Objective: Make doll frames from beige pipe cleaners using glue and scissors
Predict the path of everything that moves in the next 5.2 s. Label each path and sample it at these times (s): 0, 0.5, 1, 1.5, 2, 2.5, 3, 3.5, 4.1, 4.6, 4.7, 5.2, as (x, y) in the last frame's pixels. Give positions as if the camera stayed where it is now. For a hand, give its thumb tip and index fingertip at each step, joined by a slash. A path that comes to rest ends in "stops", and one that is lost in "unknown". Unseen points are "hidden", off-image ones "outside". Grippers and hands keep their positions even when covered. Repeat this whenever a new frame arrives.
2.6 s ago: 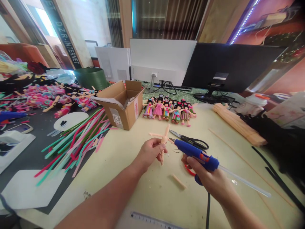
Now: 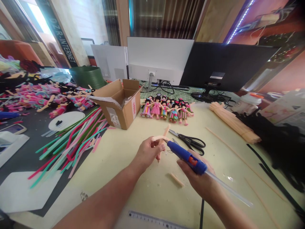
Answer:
blue hot glue gun: (188, 158) (189, 158) (188, 158) (189, 158) (189, 158) (189, 158) (190, 158) (189, 157) (223, 141) (220, 145) stops
short beige pipe cleaner piece: (177, 180) (177, 180) (177, 180) (177, 180) (177, 180) (177, 180) (177, 180) (177, 180) (177, 180) (177, 180) (177, 180) (172, 165)
right hand: (179, 158)/(186, 165) (180, 158)/(185, 164) (178, 159)/(187, 166) (179, 158)/(187, 165) (180, 158)/(186, 163) (180, 158)/(185, 163) (180, 157)/(186, 163) (180, 157)/(185, 162) (215, 140)/(212, 146) (217, 165)/(229, 177) (209, 170)/(214, 178) (181, 167)/(181, 173)

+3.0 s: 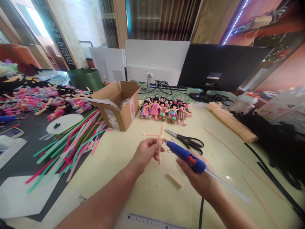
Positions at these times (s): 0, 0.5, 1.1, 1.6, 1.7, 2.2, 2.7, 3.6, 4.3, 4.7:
beige pipe cleaner doll frame: (160, 141) (160, 141) (158, 139) (158, 140) (159, 140) (160, 142) (166, 148) stops
blue hot glue gun: (187, 158) (187, 157) (220, 140) (218, 145) stops
short beige pipe cleaner piece: (175, 180) (175, 180) (175, 180) (175, 180) (175, 180) (170, 165) (171, 148) stops
left hand: (162, 143)/(163, 144) (162, 142)/(163, 144) (160, 141)/(161, 143) (161, 142)/(161, 144) (161, 143)/(162, 144) (163, 145)/(162, 146) (170, 151)/(171, 150) (169, 146)/(171, 149) (166, 145)/(169, 149) (167, 146)/(169, 151)
right hand: (178, 158)/(184, 163) (178, 157)/(183, 163) (212, 139)/(210, 146) (215, 164)/(227, 176) (207, 170)/(212, 178) (179, 168)/(180, 173) (179, 151)/(175, 152) (179, 152)/(175, 154) (175, 148)/(178, 154) (175, 146)/(175, 151)

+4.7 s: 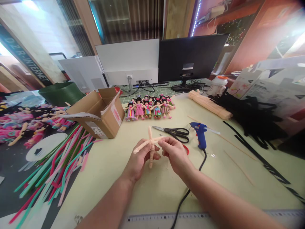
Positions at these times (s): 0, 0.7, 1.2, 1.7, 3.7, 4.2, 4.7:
left hand: (150, 143)/(154, 146) (154, 145)/(157, 149) (155, 145)/(158, 150) (156, 145)/(152, 144) (155, 144)/(158, 144) (156, 146)/(157, 148) (156, 147)/(154, 146)

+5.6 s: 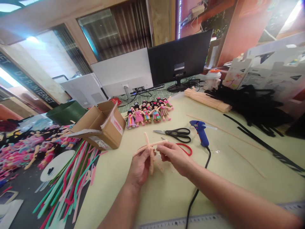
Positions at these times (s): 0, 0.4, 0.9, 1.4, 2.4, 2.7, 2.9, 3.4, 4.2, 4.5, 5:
beige pipe cleaner doll frame: (151, 149) (143, 147) (139, 148) (140, 148) (145, 152) stops
blue hot glue gun: (199, 126) (199, 126) (197, 126) (179, 148) (172, 153) (173, 153) (173, 153) (173, 153) (173, 153) (173, 152) (172, 158)
left hand: (151, 148)/(152, 148) (143, 145)/(145, 145) (138, 146)/(140, 146) (137, 145)/(140, 147) (143, 146)/(146, 148) stops
right hand: (158, 147)/(158, 150) (190, 157)/(200, 162) (192, 131)/(192, 131) (170, 155)/(172, 157) (163, 158)/(160, 157) (164, 158)/(161, 159) (164, 158)/(161, 157) (164, 158)/(162, 157) (165, 158)/(164, 158) (164, 158)/(167, 160) (163, 163)/(174, 163)

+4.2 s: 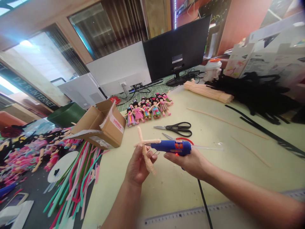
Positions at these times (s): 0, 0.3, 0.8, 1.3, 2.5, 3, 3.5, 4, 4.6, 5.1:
beige pipe cleaner doll frame: (144, 149) (144, 149) (143, 147) (142, 146) (137, 145) (128, 144) (133, 144) (136, 144) stops
blue hot glue gun: (173, 148) (173, 147) (172, 152) (185, 130) (192, 128) stops
red-handled scissors: (180, 139) (180, 139) (180, 139) (180, 139) (173, 148) (158, 161) (152, 162) (155, 155) stops
left hand: (141, 143)/(144, 147) (141, 144)/(144, 147) (140, 142)/(144, 146) (141, 143)/(143, 147) (135, 144)/(138, 145) (125, 141)/(128, 142) (131, 142)/(133, 143) (135, 143)/(136, 143) stops
right hand: (165, 153)/(165, 154) (165, 153)/(167, 155) (164, 159)/(175, 158) (181, 135)/(187, 137) (175, 145)/(173, 143) (164, 161)/(156, 151) (161, 160)/(148, 150) (164, 156)/(150, 148) stops

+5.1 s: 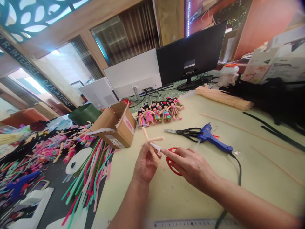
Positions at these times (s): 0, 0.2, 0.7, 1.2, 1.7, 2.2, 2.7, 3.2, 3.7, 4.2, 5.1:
left hand: (148, 143)/(150, 143) (149, 142)/(152, 142) (153, 143)/(159, 141) (152, 142)/(158, 141) (151, 141)/(156, 142) (149, 142)/(153, 142) stops

